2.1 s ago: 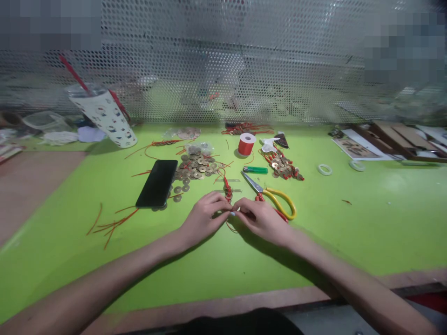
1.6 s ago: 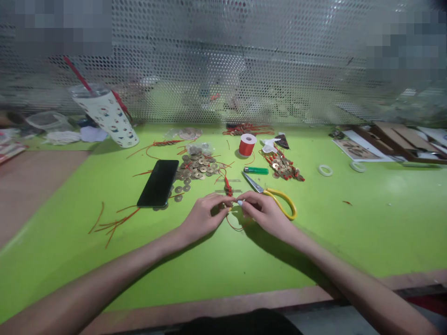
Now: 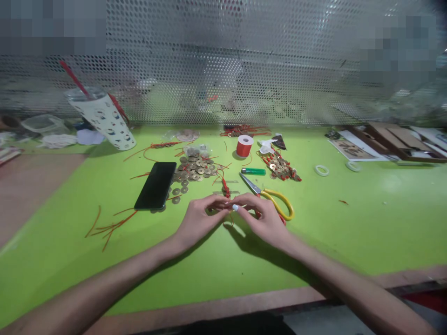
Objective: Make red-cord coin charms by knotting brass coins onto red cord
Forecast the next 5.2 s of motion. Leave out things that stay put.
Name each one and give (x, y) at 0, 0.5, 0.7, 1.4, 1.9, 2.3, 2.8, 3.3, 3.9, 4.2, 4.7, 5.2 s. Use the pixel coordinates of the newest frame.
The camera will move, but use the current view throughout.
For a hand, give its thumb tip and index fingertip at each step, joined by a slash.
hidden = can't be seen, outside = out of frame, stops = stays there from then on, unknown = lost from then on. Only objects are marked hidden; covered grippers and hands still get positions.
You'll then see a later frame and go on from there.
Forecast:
left hand: (230, 211)/(233, 202) (231, 207)/(233, 206) (229, 210)/(233, 208) (229, 208)/(228, 208) (221, 215)/(225, 214) (222, 214)/(226, 214) stops

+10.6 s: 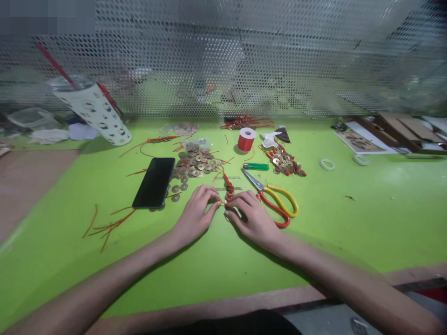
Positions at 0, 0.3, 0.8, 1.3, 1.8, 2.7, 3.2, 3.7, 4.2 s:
red-cord brass coin charm: (229, 192) (229, 191) (229, 191) (229, 193) (229, 194) (233, 200) (228, 188) (228, 194) (228, 195)
left hand: (218, 201)/(219, 203) (211, 194)/(212, 195) (214, 185)/(210, 187) (207, 181)/(206, 182) (211, 187)/(209, 188) (243, 191)/(248, 193) (256, 217)/(258, 219) (233, 228)/(238, 229) (249, 239)/(252, 240)
right hand: (228, 212)/(226, 211) (228, 211)/(227, 210) (228, 212)/(227, 209) (227, 214)/(228, 209) (237, 207)/(236, 202) (239, 203)/(236, 200) (244, 209)/(239, 206) (238, 203)/(236, 198) (235, 206)/(229, 206)

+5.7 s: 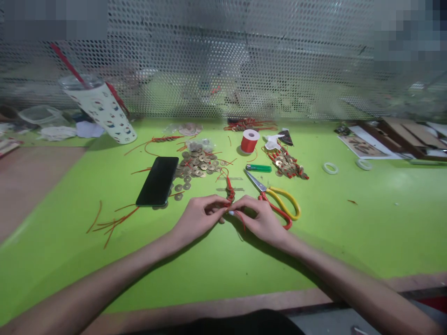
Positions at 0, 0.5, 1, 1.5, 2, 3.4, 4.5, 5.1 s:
red-cord brass coin charm: (230, 196) (232, 198) (232, 198) (232, 201) (233, 206) (235, 203) (231, 204) (231, 206)
right hand: (234, 212)/(228, 212) (233, 208)/(228, 208) (234, 206)/(230, 203) (235, 206)/(233, 199) (238, 203)/(236, 200) (235, 211)/(234, 194) (231, 209)/(230, 210) (236, 204)/(234, 208)

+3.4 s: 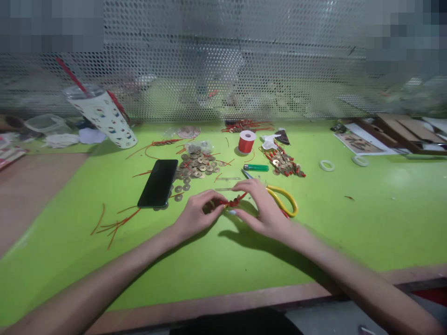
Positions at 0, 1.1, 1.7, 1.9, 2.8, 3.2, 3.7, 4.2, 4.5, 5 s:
red-cord brass coin charm: (234, 202) (230, 204) (230, 206) (233, 208) (230, 209) (230, 207) (230, 207) (231, 209) stops
left hand: (225, 206)/(228, 204) (230, 209)/(230, 204) (229, 207)/(229, 201) (229, 209)/(231, 204) (232, 208)/(229, 205) (232, 202)/(229, 202) (232, 207)/(231, 207) (234, 213)/(230, 209) (231, 210)/(229, 208) (228, 206)/(228, 206)
right hand: (233, 209)/(232, 193) (230, 208)/(229, 209) (235, 203)/(233, 207) stops

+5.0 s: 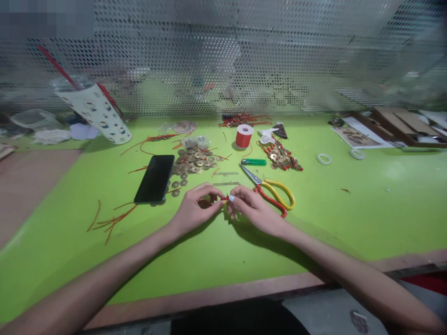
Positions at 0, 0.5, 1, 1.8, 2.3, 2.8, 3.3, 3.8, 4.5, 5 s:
scissors with red and yellow handles: (264, 184) (264, 184) (264, 184) (264, 184) (264, 184) (264, 184) (264, 184) (264, 184) (264, 187) (274, 180)
left hand: (225, 201)/(225, 200) (225, 202)/(225, 202) (222, 197)/(220, 198) (225, 205)/(227, 205) (224, 204)/(225, 203) (224, 206)/(225, 204) (224, 206)/(226, 205) (220, 201)/(221, 200) (219, 195)/(216, 194) (219, 192)/(215, 191)
right hand: (229, 197)/(231, 204) (229, 198)/(230, 205) (233, 199)/(233, 202) (229, 199)/(232, 208) (230, 200)/(235, 210) (231, 202)/(234, 213) (230, 201)/(234, 213) (232, 198)/(235, 212) (266, 196)/(270, 192) (274, 191)/(269, 186)

